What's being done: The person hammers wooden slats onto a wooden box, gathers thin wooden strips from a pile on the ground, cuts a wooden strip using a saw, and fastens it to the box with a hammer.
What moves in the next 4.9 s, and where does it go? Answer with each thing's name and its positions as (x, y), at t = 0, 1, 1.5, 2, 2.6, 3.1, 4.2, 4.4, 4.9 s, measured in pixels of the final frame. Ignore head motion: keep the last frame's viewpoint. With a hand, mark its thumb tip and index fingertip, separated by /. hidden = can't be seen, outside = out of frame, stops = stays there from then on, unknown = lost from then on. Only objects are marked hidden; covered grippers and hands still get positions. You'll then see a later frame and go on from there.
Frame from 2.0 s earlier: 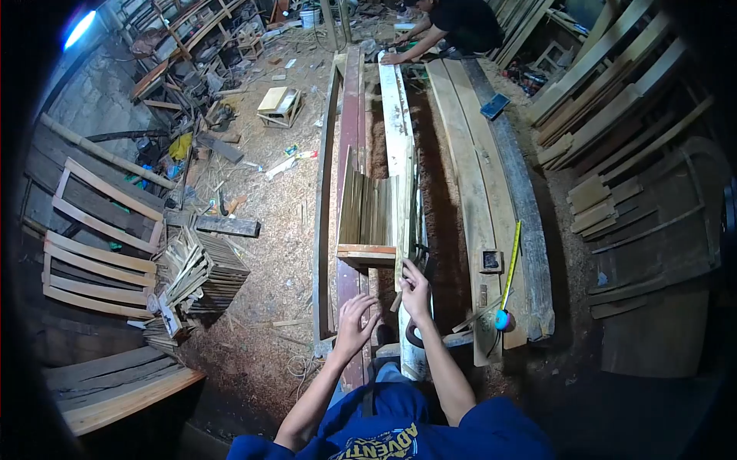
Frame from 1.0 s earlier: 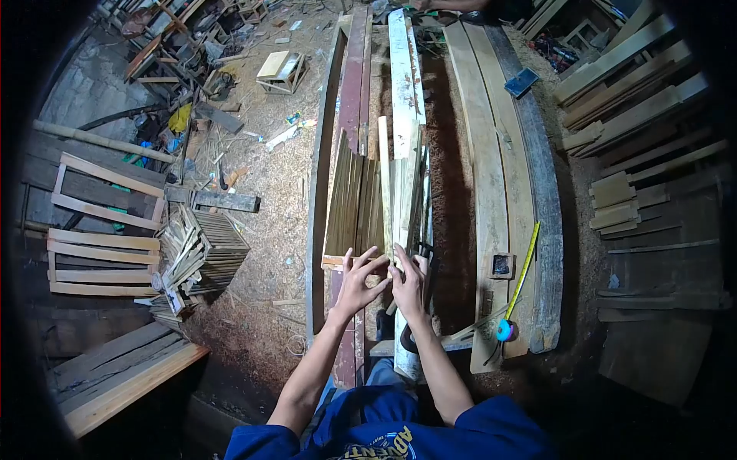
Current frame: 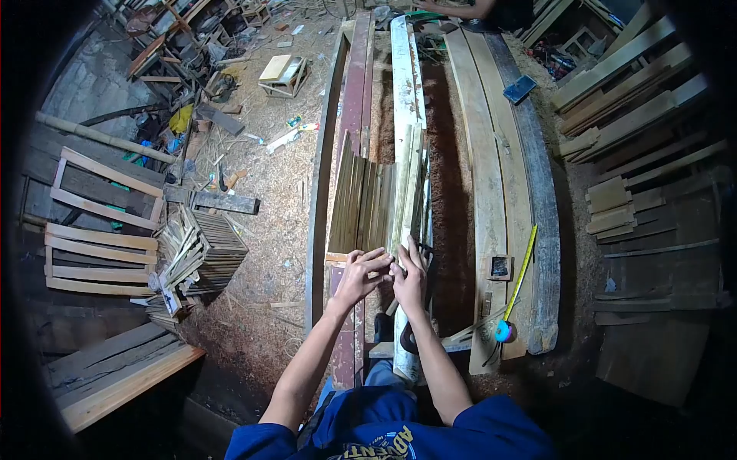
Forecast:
thin pale wooden strip: (402, 193) (407, 196) (411, 198) (267, 331) (321, 382) (343, 317) (342, 347) stops
left hand: (389, 277)/(390, 258) (389, 273)/(389, 255) (387, 260)/(377, 256) (307, 358)/(291, 346) (323, 399)/(316, 389) (344, 335)/(336, 324) (466, 313)/(468, 303) (487, 287)/(488, 274) (488, 279)/(490, 265)
right hand: (393, 265)/(399, 245) (395, 267)/(401, 244) (395, 275)/(406, 257) (347, 337)/(343, 331) (330, 389)/(329, 377) (365, 381)/(367, 372) (491, 301)/(493, 295) (502, 270)/(504, 264) (502, 266)/(503, 263)

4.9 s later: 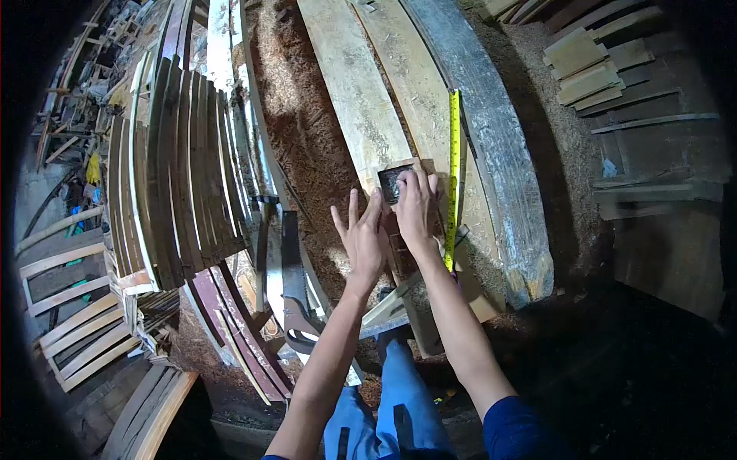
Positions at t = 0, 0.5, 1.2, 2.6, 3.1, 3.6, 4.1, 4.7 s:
wooden-handled hammer: (261, 248) (261, 248) (261, 248) (255, 340) (254, 334) (253, 334) (251, 333) (227, 297)
left hand: (383, 215)/(377, 190) (378, 240)/(373, 218) (250, 343)/(251, 334) (214, 322)/(211, 320) (221, 325)/(210, 319) (219, 323)/(208, 317) (221, 326)/(213, 320) (220, 336)/(215, 334)
right hand: (404, 182)/(403, 178) (393, 193)/(393, 188) (268, 333)/(267, 321) (252, 366)/(257, 358) (254, 361)/(257, 349) (253, 359)/(256, 347) (251, 358)/(254, 344) (226, 324)/(229, 315)

